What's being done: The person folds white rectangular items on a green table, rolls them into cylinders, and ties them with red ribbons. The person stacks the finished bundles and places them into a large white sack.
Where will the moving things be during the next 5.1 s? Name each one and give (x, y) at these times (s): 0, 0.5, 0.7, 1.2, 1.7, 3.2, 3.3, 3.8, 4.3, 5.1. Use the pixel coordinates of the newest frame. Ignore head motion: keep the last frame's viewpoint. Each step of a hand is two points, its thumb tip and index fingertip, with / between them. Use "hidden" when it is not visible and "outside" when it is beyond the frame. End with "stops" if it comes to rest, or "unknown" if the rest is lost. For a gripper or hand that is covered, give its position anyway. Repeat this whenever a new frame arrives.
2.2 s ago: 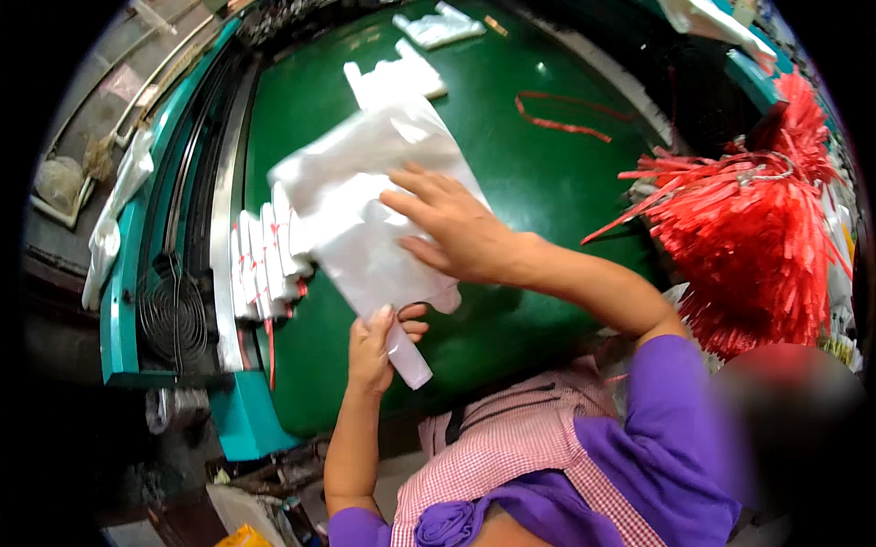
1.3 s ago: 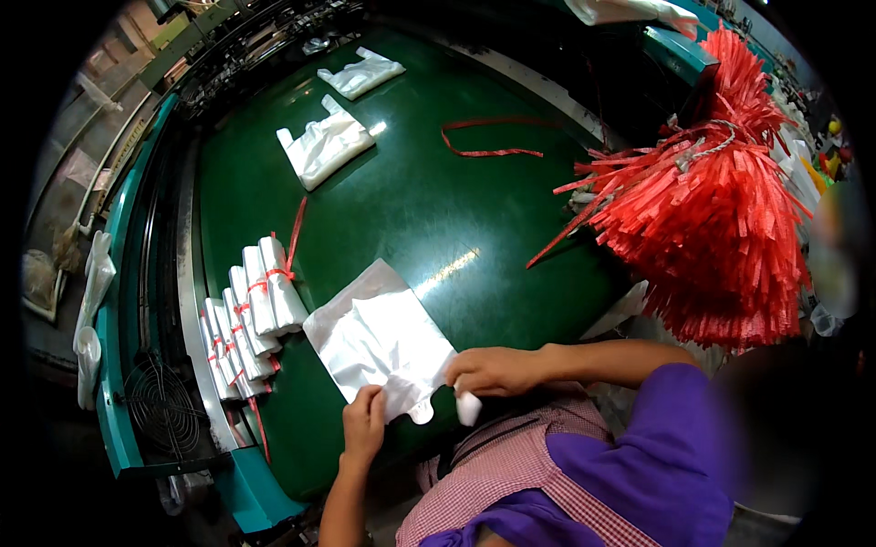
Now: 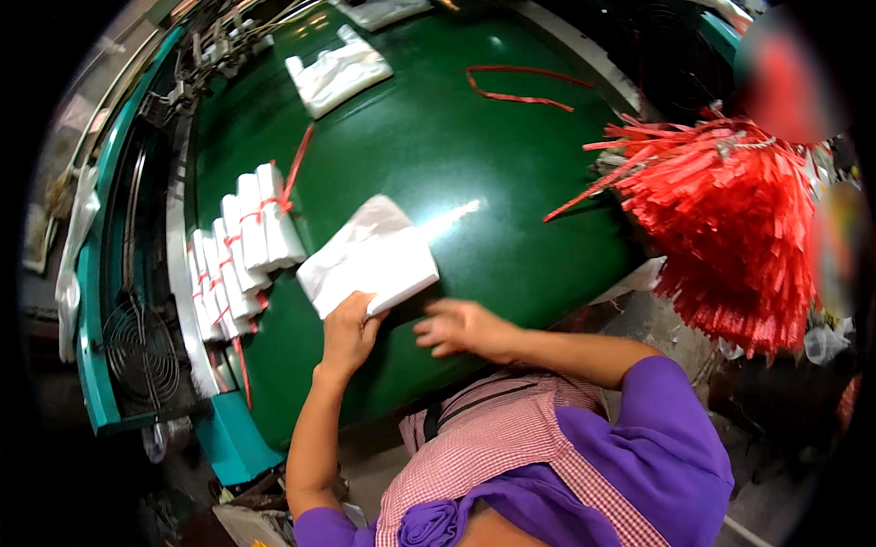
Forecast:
white plastic bag stack: (370, 263) (384, 342) (387, 357) (399, 362) (444, 365) (370, 398) (368, 403) (306, 300) (283, 158) (283, 158)
white plastic bag stack: (339, 75) (339, 75) (339, 75) (339, 75) (339, 75) (339, 75) (339, 75) (339, 75) (339, 75) (455, 223)
red ribbon: (474, 85) (474, 85) (474, 85) (474, 85) (489, 90) (377, 359) (379, 373) (356, 260) (293, 151) (293, 151)
pile of tied white bag bundles: (241, 253) (241, 253) (241, 253) (241, 253) (241, 253) (241, 253) (241, 253) (241, 253) (246, 245) (240, 196)
left hand: (376, 324)/(377, 306) (379, 363)/(391, 348) (386, 366)/(392, 349) (386, 369)/(375, 355) (440, 382)/(430, 360) (403, 388)/(394, 391) (403, 394)/(392, 398) (270, 353)/(213, 374) (257, 285)/(206, 299) (402, 336)/(331, 283)
right hand: (427, 329)/(417, 312) (440, 330)/(409, 334) (457, 332)/(418, 335) (435, 344)/(433, 324) (506, 110)/(518, 94) (403, 360)/(390, 359) (405, 375)/(398, 372) (339, 298)/(318, 263) (314, 179)/(301, 165) (422, 230)/(411, 202)

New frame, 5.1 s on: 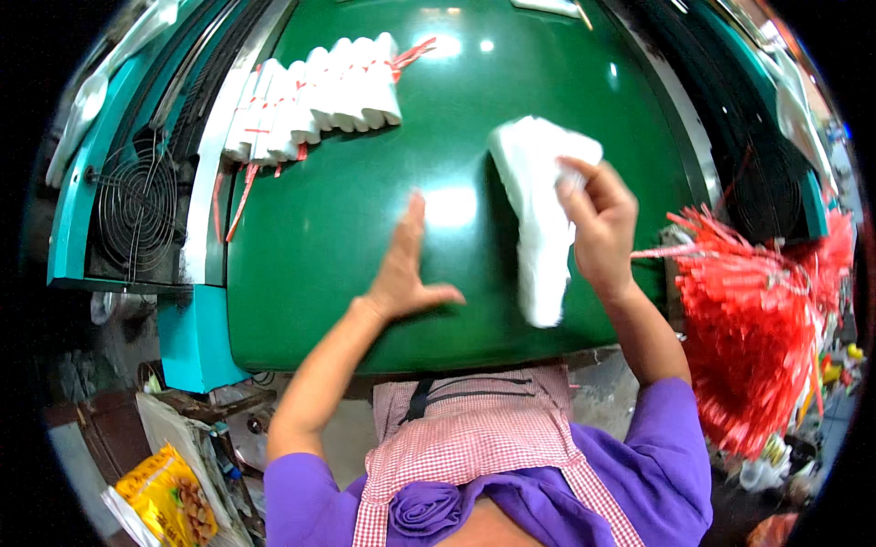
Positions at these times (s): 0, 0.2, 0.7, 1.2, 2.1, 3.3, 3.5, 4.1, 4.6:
white plastic bag stack: (541, 205) (463, 116) (476, 201) (460, 195) (448, 196) (459, 274) (448, 275) (460, 308) (402, 280)
red ribbon: hidden hidden hidden hidden hidden hidden hidden (658, 213) (447, 306)
left hand: (457, 285)/(417, 198) (455, 249)/(454, 229) (401, 291)/(413, 277) (457, 248)/(459, 232) (460, 269)/(475, 243) (452, 316)/(470, 292) (430, 280)/(432, 264) (479, 307)/(478, 284) (412, 285)/(425, 258)
right hand: (556, 196)/(557, 166) (528, 176)/(558, 104) (540, 350)/(536, 290) (525, 272)/(519, 260) (481, 282)/(484, 232) (504, 332)/(501, 286) (500, 285)/(509, 268) (646, 202)/(635, 204) (491, 358)/(490, 350)

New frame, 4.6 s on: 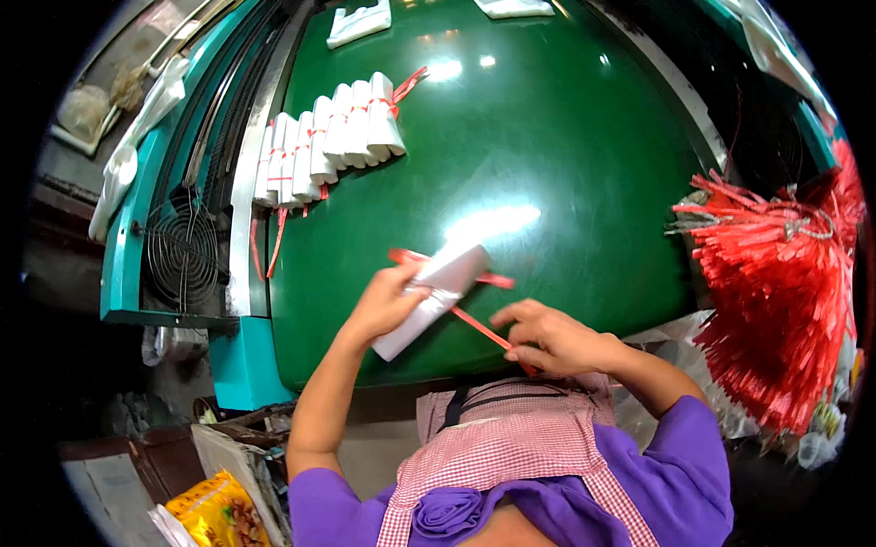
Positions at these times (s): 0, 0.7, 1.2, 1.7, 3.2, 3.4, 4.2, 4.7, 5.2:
white plastic bag stack: (431, 298) (474, 305) (458, 307) (465, 329) (401, 127) (396, 116) (396, 99) stops
white plastic bag stack: (516, 7) (516, 7) (516, 7) (516, 7) (509, 32) (507, 105) (465, 271) (467, 261) (517, 224)
red ribbon: (465, 315) (439, 284) (452, 313) (427, 313) (407, 96) stops
left hand: (431, 299)/(442, 275) (458, 293)/(457, 292) (465, 353)/(467, 344) (413, 286)/(405, 285) (395, 144)/(393, 129) (403, 157)/(393, 131) (401, 365)/(393, 331) (454, 300)/(453, 296) (500, 307)/(512, 292)
right hand: (505, 355)/(506, 349) (472, 307)/(471, 313) (476, 317)/(445, 311) (459, 365)/(464, 358) (518, 67)/(524, 61) (529, 150)/(518, 140) (538, 383)/(507, 338) (511, 316)/(505, 307) (521, 273)/(512, 248)

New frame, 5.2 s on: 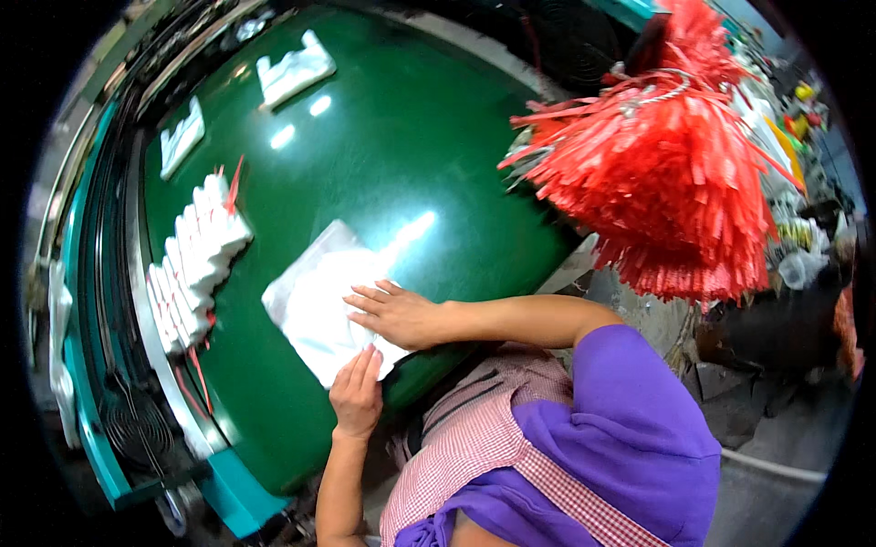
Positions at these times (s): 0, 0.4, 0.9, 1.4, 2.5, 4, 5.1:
white plastic bag stack: (335, 304) (349, 272) (403, 292) (364, 352) (416, 357) (396, 375) (341, 429)
red ribbon: hidden hidden hidden hidden (527, 145) (331, 357) (356, 396)
left hand: (372, 373)/(374, 355) (352, 346)/(346, 324) (358, 368)/(365, 349) (339, 370)/(347, 354) (383, 375)/(377, 356) (355, 353)/(352, 357) (356, 417)/(341, 396)
right hand: (378, 331)/(358, 315) (380, 343)/(358, 311) (393, 293)/(375, 284) (402, 340)/(374, 343) (480, 155)/(468, 161) (363, 349)/(369, 357) (415, 404)/(417, 402)

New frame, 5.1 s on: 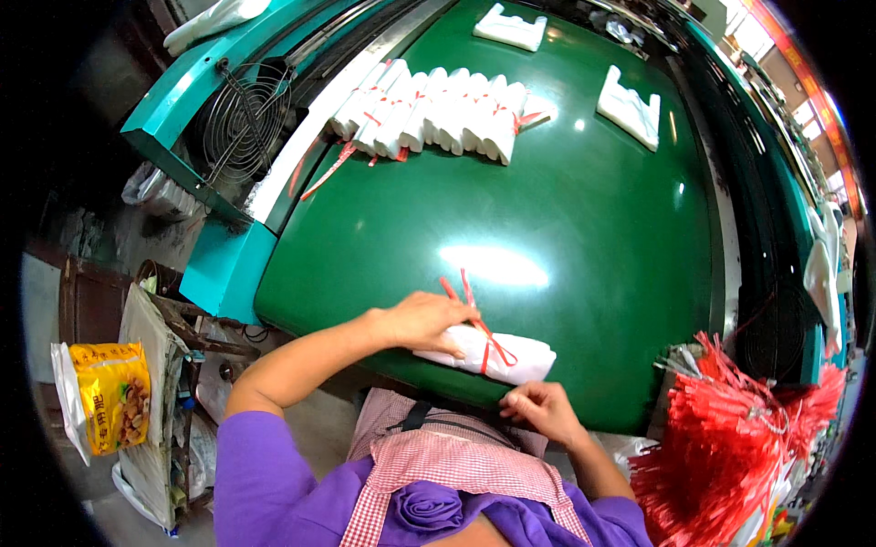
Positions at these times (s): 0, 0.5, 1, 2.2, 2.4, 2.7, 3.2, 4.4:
white plastic bag stack: (486, 351) (547, 141) (515, 129) hidden hidden hidden hidden hidden
red ribbon: (483, 335) (535, 144) (506, 89) hidden hidden hidden hidden hidden
pile of tied white bag bundles: (428, 112) (439, 119) (447, 195) (240, 365) (112, 415) hidden (57, 409) hidden
yellow and white sack: (105, 397) (105, 397) (105, 397) (105, 397) (105, 397) (105, 397) (105, 397) (85, 398)
left hand: (463, 347)/(470, 321) (400, 93)/(383, 68) (397, 153)/(352, 112) (152, 425)/(109, 380) unknown
right hand: (513, 390)/(510, 389) (534, 116)/(547, 114) (498, 157)/(534, 122) (191, 383)/(198, 267) (76, 420)/(57, 343) unknown

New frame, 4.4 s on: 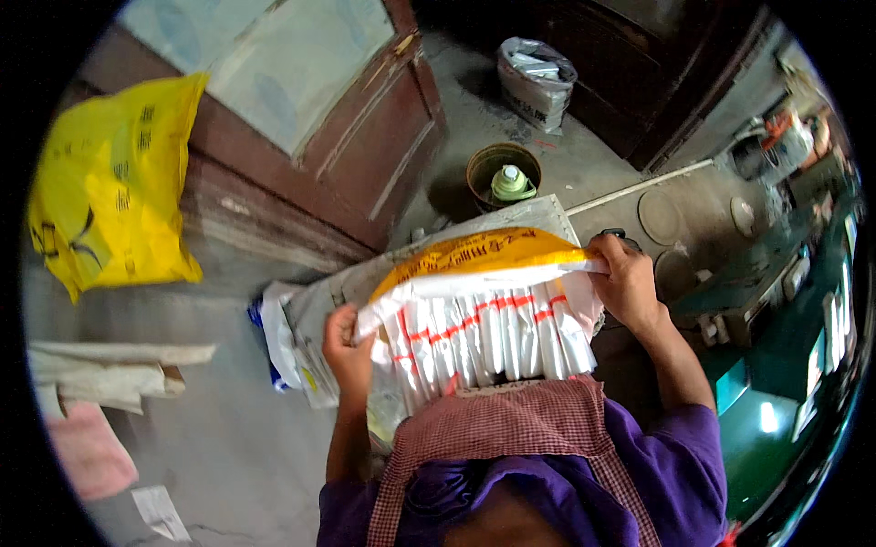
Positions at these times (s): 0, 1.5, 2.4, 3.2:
yellow and white sack: (479, 301) (495, 291) (564, 336) hidden
left hand: (368, 330)/(349, 306) outside (596, 336)/(602, 330) unknown
right hand: (595, 273)/(594, 250) (576, 356)/(574, 328) (618, 378)/(643, 346) outside

